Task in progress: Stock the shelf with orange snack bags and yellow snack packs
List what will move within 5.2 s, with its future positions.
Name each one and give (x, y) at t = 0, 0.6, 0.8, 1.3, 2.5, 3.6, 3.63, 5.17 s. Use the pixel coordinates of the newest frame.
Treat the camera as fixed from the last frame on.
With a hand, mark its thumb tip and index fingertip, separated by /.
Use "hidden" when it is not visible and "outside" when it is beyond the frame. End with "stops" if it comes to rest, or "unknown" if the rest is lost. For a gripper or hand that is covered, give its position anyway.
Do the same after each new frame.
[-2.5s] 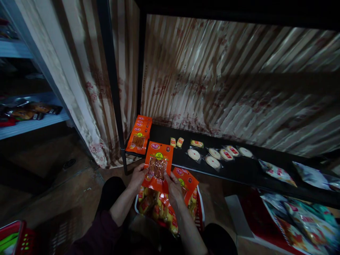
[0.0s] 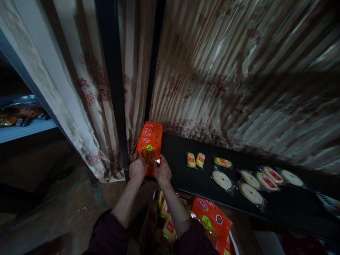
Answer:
orange snack bag: (210, 224) (210, 224) (210, 224) (210, 224) (210, 224) (205, 229) (205, 230) (204, 233)
left hand: (142, 159)/(141, 152) (143, 160)/(140, 152) (143, 160)/(140, 152) (144, 159)/(144, 151) (152, 162)/(152, 155) outside/(198, 239) outside/(199, 241) outside/(199, 240)
right hand: (157, 163)/(160, 155) (156, 164)/(155, 157) (156, 164)/(155, 157) (156, 165)/(153, 154) (159, 181)/(158, 169) outside/(219, 246) outside/(220, 246) outside/(217, 251)

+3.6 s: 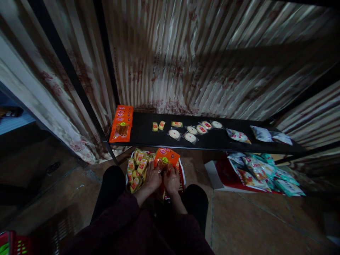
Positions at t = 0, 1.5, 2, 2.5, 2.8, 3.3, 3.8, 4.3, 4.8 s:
orange snack bag: (166, 163) (165, 165) (166, 168) (160, 162) (158, 160) (156, 158) (155, 156) (155, 151) (150, 148)
left hand: (158, 175)/(159, 167) (158, 175)/(158, 165) (159, 171)/(159, 171) (152, 163)/(152, 162) (150, 161)/(150, 160) (148, 159)/(148, 157) (148, 157)/(147, 149) (159, 159)/(154, 150) (155, 158)/(154, 153)
right hand: (167, 172)/(170, 165) (168, 174)/(170, 169) (170, 174)/(175, 170) (169, 167)/(168, 163) (165, 166)/(165, 162) (163, 164)/(163, 159) (160, 162)/(160, 157) (157, 159)/(157, 154) (149, 164)/(151, 150)

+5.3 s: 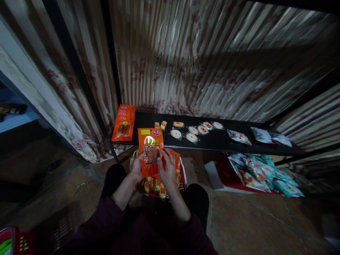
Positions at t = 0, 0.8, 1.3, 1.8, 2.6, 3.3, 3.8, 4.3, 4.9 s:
orange snack bag: (151, 152) (152, 152) (155, 149) (157, 150) (146, 148) (132, 140) (125, 133) (124, 130) (124, 129)
left hand: (147, 152)/(153, 152) (146, 152)/(154, 151) (150, 153)/(155, 150) (153, 158)/(151, 150) (140, 154)/(136, 147) (126, 145)/(122, 139) (120, 138)/(119, 133) (116, 136)/(117, 131) (119, 134)/(118, 129)
right hand: (159, 158)/(159, 150) (161, 160)/(158, 152) (152, 161)/(155, 149) (161, 159)/(159, 157) (151, 155)/(150, 154) (136, 144)/(136, 144) (130, 137)/(130, 137) stops

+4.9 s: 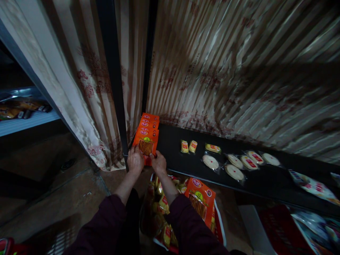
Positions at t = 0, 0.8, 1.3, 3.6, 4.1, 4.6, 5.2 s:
orange snack bag: (199, 203) (199, 203) (199, 203) (218, 225) (203, 210) (193, 206) (184, 199)
left hand: (139, 152)/(138, 145) (143, 155)/(143, 146) (146, 158)/(147, 150) outside/(209, 237) (205, 242)/(196, 216) (189, 217)/(185, 200) (176, 203)/(174, 195)
right hand: (152, 154)/(152, 153) (150, 154)/(149, 146) (159, 170)/(159, 161) unknown

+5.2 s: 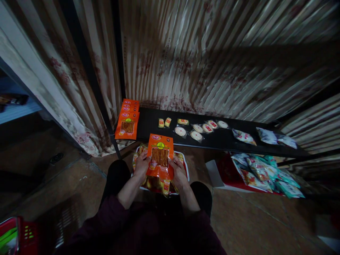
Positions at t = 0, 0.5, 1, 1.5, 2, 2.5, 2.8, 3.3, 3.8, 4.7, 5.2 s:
orange snack bag: (160, 157) (156, 152) (152, 148) (147, 146) (147, 150) (148, 150) (148, 149) (151, 147) (136, 141) (129, 126) (127, 126)
left hand: (152, 156)/(151, 152) (148, 152)/(147, 148) (151, 151)/(148, 146) (145, 150)/(148, 148) (138, 150)/(145, 149) (139, 151)/(147, 149) (140, 150)/(150, 149) (150, 155)/(149, 145) (131, 144)/(130, 139) (127, 128)/(124, 121) (132, 123)/(132, 118)
right hand: (168, 159)/(168, 155) (163, 158)/(163, 152) (156, 155)/(157, 147) (147, 158)/(147, 149) (159, 156)/(158, 149) (160, 158)/(157, 149) (152, 156)/(152, 149) (153, 152)/(151, 148) (141, 142)/(139, 141) (134, 129)/(134, 131) (135, 130)/(136, 126)

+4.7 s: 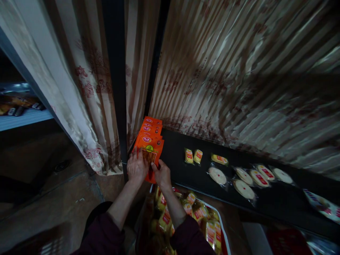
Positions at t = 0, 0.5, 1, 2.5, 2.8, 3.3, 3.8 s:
left hand: (144, 159)/(142, 148) (152, 153)/(152, 146) (158, 151)/(156, 143) (154, 145)/(147, 137) stops
right hand: (153, 163)/(153, 164) (154, 164)/(155, 157) (155, 163)/(155, 154) (159, 136)/(157, 132) (165, 130)/(163, 129) (161, 131)/(160, 130) (161, 129)/(160, 130)

